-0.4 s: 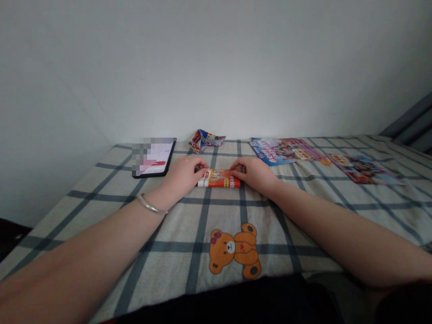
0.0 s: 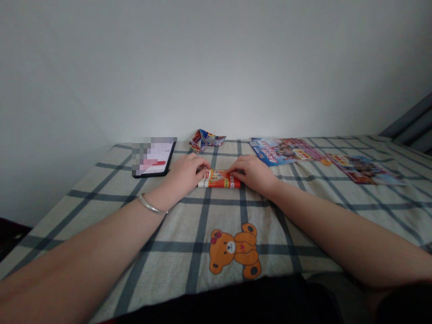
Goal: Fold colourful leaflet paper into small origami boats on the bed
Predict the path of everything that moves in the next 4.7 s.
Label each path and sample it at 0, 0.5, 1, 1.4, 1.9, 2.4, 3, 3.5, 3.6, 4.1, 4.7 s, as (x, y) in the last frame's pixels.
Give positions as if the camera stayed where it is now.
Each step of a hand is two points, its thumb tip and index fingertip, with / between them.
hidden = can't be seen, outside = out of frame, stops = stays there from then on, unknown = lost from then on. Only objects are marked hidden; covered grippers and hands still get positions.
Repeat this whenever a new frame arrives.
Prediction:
left hand: (207, 170)/(209, 170) (212, 175)/(212, 174) (218, 181)/(209, 176) (219, 182)/(210, 175) (218, 183)/(210, 174) (210, 184)/(214, 169) (202, 185)/(214, 172) (199, 186)/(211, 173) (198, 185)/(211, 174) (208, 183)/(215, 173) (211, 188)/(220, 164)
right hand: (232, 173)/(227, 175) (228, 179)/(225, 175) (226, 184)/(229, 178) (223, 187)/(231, 177) (224, 189)/(229, 177) (229, 190)/(227, 175) (234, 191)/(236, 178) (235, 190)/(235, 177) (235, 190)/(235, 177) (234, 191)/(230, 172) (236, 182)/(229, 160)

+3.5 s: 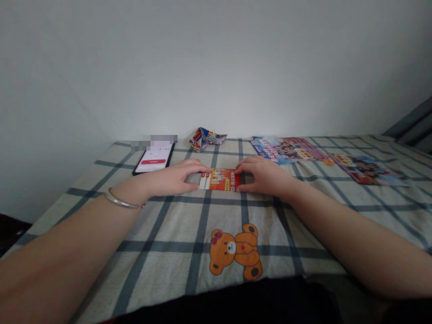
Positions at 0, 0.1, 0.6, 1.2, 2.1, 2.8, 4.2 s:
red and white printed leaflet: (220, 180) (219, 180) (220, 180) (220, 175) (223, 172) (229, 169) (223, 168)
left hand: (199, 185)/(211, 172) (198, 183)/(211, 173) (209, 182)/(215, 172) (211, 187)/(221, 163) (216, 184)/(226, 169) (215, 182)/(227, 174) (211, 177)/(213, 152)
right hand: (236, 190)/(235, 176) (236, 190)/(235, 176) (234, 190)/(231, 171) (237, 182)/(230, 159) (246, 163)/(243, 163) (244, 165)/(241, 166) (233, 194)/(222, 190)

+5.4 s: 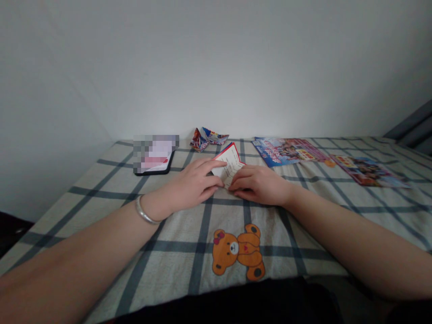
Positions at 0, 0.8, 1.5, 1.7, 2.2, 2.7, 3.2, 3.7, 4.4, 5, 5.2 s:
left hand: (216, 187)/(220, 187) (217, 190)/(222, 193) (216, 191)/(222, 195) (216, 191)/(223, 195) (216, 191)/(223, 196) (218, 192)/(229, 194) (217, 193)/(227, 196) (218, 193)/(228, 195) (221, 189)/(229, 187) (222, 196)/(228, 187) (223, 195)/(227, 188)
right hand: (236, 194)/(230, 193) (239, 192)/(234, 190) (236, 186)/(241, 190) (234, 183)/(243, 185) (236, 181)/(245, 184) (236, 181)/(244, 183) (237, 181)/(238, 176) (237, 184)/(243, 183) (237, 177)/(233, 175) (236, 181)/(229, 182) (235, 185)/(229, 185)

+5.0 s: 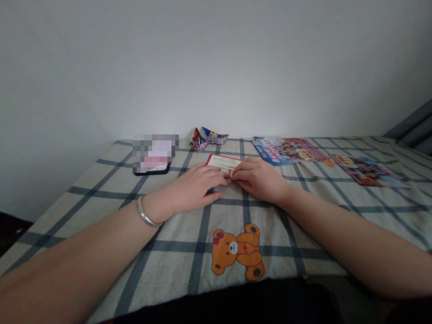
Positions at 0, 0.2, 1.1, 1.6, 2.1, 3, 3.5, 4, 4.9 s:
left hand: (222, 196)/(227, 187) (223, 195)/(227, 187) (225, 193)/(226, 190) (224, 194)/(226, 189) (224, 192)/(225, 189) (222, 188)/(224, 182) (219, 187)/(218, 183) (220, 188)/(221, 182) (215, 175)/(217, 172)
right hand: (236, 181)/(229, 181) (234, 184)/(229, 185) (247, 175)/(247, 176) (252, 170)/(255, 172) (251, 168)/(251, 170) (244, 173)/(246, 178) (244, 175)/(243, 176) (243, 175)/(244, 176) (241, 172)/(235, 158)

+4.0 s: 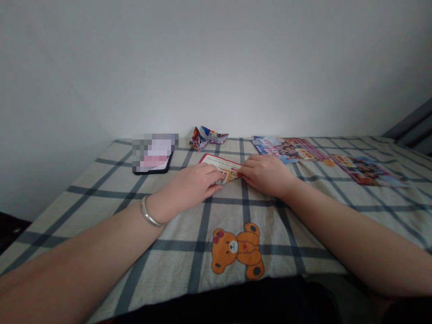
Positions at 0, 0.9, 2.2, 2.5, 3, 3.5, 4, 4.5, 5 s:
red and white printed leaflet: (222, 168) (228, 170) (224, 158) (225, 166) (229, 171) (227, 170) (224, 173) stops
left hand: (220, 187)/(221, 181) (215, 174)/(217, 171) (211, 160)/(211, 145) (203, 157)/(195, 133) (221, 187)/(229, 178) (218, 182)/(225, 174) (218, 182)/(227, 174) (220, 187)/(224, 173) (221, 189)/(226, 172)
right hand: (243, 175)/(244, 176) (241, 171)/(235, 157) (239, 170)/(238, 153) (240, 172)/(242, 144) (240, 177)/(231, 172) (245, 175)/(229, 176) (236, 187)/(230, 186) (236, 190)/(232, 193) (234, 181)/(230, 182)

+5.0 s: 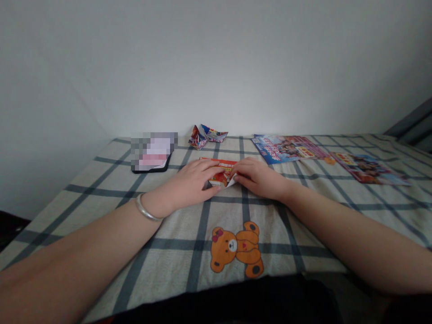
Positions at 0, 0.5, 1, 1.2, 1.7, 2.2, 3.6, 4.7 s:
left hand: (220, 188)/(225, 171) (221, 188)/(224, 173) (220, 187)/(224, 173) (220, 187)/(224, 174) (218, 188)/(223, 181) (220, 185)/(225, 174) (218, 193)/(231, 192) (219, 190)/(232, 187)
right hand: (233, 180)/(230, 181) (232, 174)/(234, 176) (231, 174)/(234, 176) (231, 174)/(234, 177) (231, 174)/(236, 176) (246, 178)/(239, 179) (238, 177)/(239, 178) (238, 177)/(232, 170)

